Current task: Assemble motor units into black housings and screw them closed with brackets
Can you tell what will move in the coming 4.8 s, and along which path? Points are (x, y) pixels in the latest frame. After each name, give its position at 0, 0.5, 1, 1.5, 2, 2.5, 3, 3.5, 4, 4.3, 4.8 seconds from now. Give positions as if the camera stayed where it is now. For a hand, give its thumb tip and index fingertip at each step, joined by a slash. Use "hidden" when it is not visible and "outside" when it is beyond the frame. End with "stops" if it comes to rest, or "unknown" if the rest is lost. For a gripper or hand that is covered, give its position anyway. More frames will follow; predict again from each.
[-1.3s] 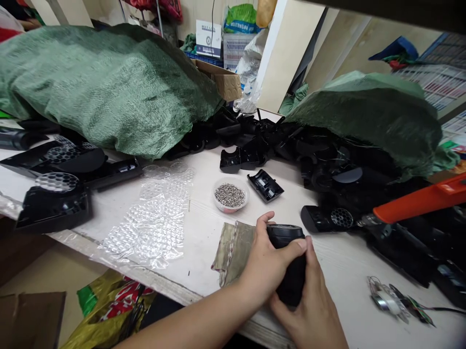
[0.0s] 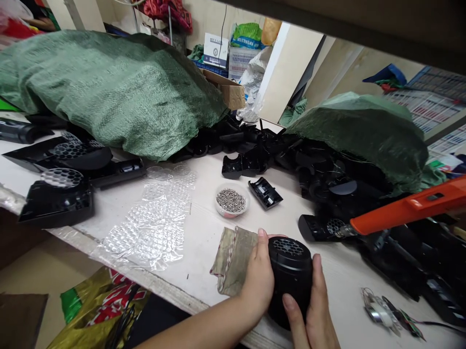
black housing half with motor unit and power cord: (280, 274) (276, 274) (282, 275) (283, 273) (282, 275) (295, 281) (309, 280) (309, 292) (287, 271) (277, 254) (276, 254)
black curved housing cover: (296, 280) (298, 283) (297, 282) (296, 277) (286, 294) (293, 295) (318, 285) (317, 298) (297, 272) (326, 272) (314, 268)
left hand: (261, 226)/(285, 238) (262, 226)/(283, 237) (268, 229)/(289, 242) (267, 229)/(287, 238) (312, 314)/(280, 252) (320, 313)/(283, 237) (338, 327)/(293, 246) (322, 341)/(295, 262) (281, 256)/(281, 251) (262, 242)/(280, 251) (260, 242)/(279, 251)
right hand: (293, 291)/(316, 259) (296, 291)/(319, 260) (296, 292)/(319, 261) (296, 287)/(319, 253) (295, 312)/(311, 271) (318, 300)/(307, 266) (353, 285)/(320, 266) (363, 265)/(337, 245) (309, 244)/(318, 223) (332, 245)/(328, 228) (318, 268)/(308, 254)

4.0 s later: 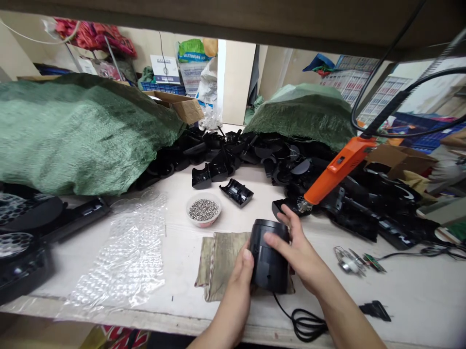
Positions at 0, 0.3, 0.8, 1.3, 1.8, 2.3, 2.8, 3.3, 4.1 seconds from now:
black housing half with motor unit and power cord: (261, 258) (252, 246) (250, 246) (254, 251) (254, 250) (252, 251) stops
black curved housing cover: (272, 256) (295, 246) (287, 246) stops
left hand: (250, 247)/(256, 241) (235, 240)/(256, 242) (233, 241)/(254, 242) (241, 248)/(245, 254) (249, 277)/(255, 266) (246, 280)/(252, 271) (243, 276)/(249, 262) (240, 277)/(253, 264) (237, 282)/(249, 267)
right hand: (267, 228)/(280, 206) (286, 222)/(289, 207) (285, 246)/(278, 236) (277, 261)/(266, 254) (281, 293)/(275, 276) (278, 289)/(267, 278) (266, 265)/(262, 267) (260, 262)/(260, 271) (292, 265)/(289, 251)

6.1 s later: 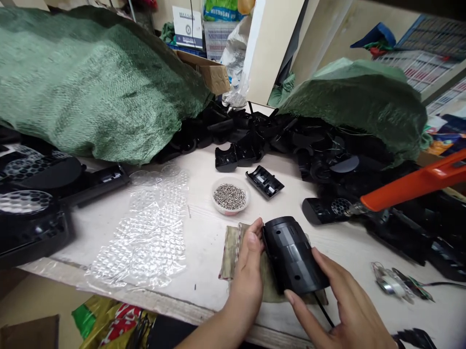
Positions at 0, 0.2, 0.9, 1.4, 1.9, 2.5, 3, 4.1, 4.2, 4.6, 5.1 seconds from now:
black housing half with motor unit and power cord: (277, 262) (276, 265) (294, 279) (295, 273) (296, 273) (290, 259) (292, 263) (331, 297) (332, 298) (335, 302) (329, 298)
black curved housing cover: (294, 256) (294, 261) (304, 272) (301, 266) (302, 265) (293, 250) (295, 254) (342, 302) (344, 305) (346, 308) (340, 302)
left hand: (250, 230)/(260, 221) (257, 227)/(261, 220) (308, 241)/(280, 216) (304, 234)/(278, 216) (305, 236)/(267, 222) (301, 244)/(282, 231) (306, 250)/(282, 231) outside/(314, 258) outside/(305, 258) outside/(308, 258) outside/(316, 256)
right hand: (296, 290)/(313, 252) (296, 296)/(312, 256) (304, 310)/(325, 269) (286, 296)/(326, 261) (294, 293)/(328, 261) (329, 295)/(334, 281) (339, 299)/(330, 302) (362, 267)/(337, 250) (368, 276)/(334, 253) (357, 257)/(327, 255) (336, 252)/(320, 252)

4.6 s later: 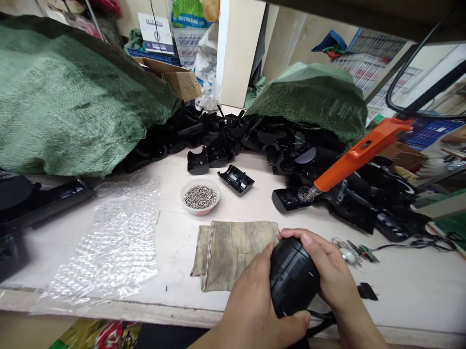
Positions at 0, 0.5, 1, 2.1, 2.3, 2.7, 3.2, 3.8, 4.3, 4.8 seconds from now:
black housing half with motor unit and power cord: (288, 276) (283, 273) (282, 272) (248, 247) (242, 254) (243, 250) (242, 250) (257, 254) (256, 247) (255, 246)
black curved housing cover: (298, 279) (293, 275) (291, 273) (263, 244) (263, 254) (296, 239) (298, 233) stops
left hand: (307, 320)/(272, 243) (310, 314)/(276, 240) (304, 311)/(269, 239) (246, 236)/(245, 225) (244, 232)/(251, 221) (228, 227)/(250, 225) (224, 227)/(246, 229) (233, 231)/(244, 229) (238, 235)/(238, 217) (235, 237)/(235, 217)
right hand: (301, 234)/(283, 237) (287, 233)/(279, 235) (290, 228)/(279, 233) (259, 251)/(278, 216) (258, 260)/(274, 219) (287, 240)/(299, 213) (291, 252)/(282, 240) (281, 258)/(274, 248) (274, 254)/(269, 248) (274, 252)/(268, 246)

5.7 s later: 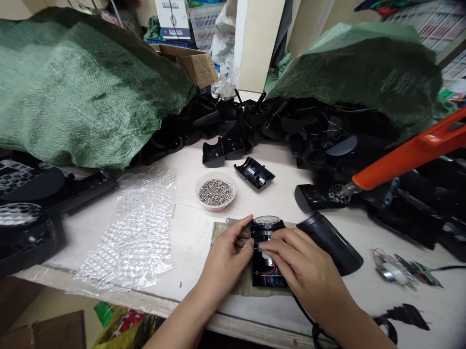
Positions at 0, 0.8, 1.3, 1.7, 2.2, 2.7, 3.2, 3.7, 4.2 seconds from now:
black housing half with motor unit and power cord: (269, 253) (282, 262) (279, 258) (278, 258) (284, 274) (284, 274) (284, 274) (266, 269) (271, 281)
black curved housing cover: (254, 174) (254, 174) (254, 174) (254, 174) (261, 161) (296, 207) (294, 249) (292, 270) (294, 274)
left hand: (253, 239)/(253, 215) (265, 280)/(251, 218) (264, 272)/(247, 216) (272, 275)/(248, 217) (248, 244)/(238, 209) (300, 204)/(279, 185) (226, 226)/(235, 215) (281, 251)/(255, 218) (301, 262)/(265, 216)
right hand: (274, 249)/(260, 249) (305, 254)/(291, 250) (314, 259)/(302, 253) (315, 257)/(304, 255) (262, 173)/(262, 162) (290, 237)/(314, 184) (291, 279)/(308, 231) (294, 304)/(312, 255) (294, 307)/(321, 264)

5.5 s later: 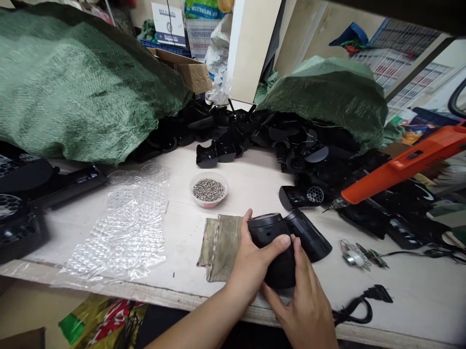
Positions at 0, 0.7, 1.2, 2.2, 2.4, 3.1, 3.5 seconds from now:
black housing half with motor unit and power cord: (268, 257) (277, 248) (306, 253) (301, 248) (296, 248) (284, 237) (294, 248)
black curved housing cover: (275, 250) (265, 241) (295, 275) (296, 245) (293, 246) (298, 236) (305, 252)
left hand: (287, 231)/(252, 211) (262, 221)/(259, 216) (316, 282)/(265, 209) (315, 276)/(266, 220) (310, 274)/(265, 220) (311, 269)/(269, 218) (310, 294)/(277, 227)
right hand: (267, 276)/(298, 243) (300, 271)/(295, 276) (319, 298)/(295, 251) (314, 257)/(296, 242) (313, 258)/(297, 244) (310, 260)/(282, 249) (324, 239)/(309, 223)

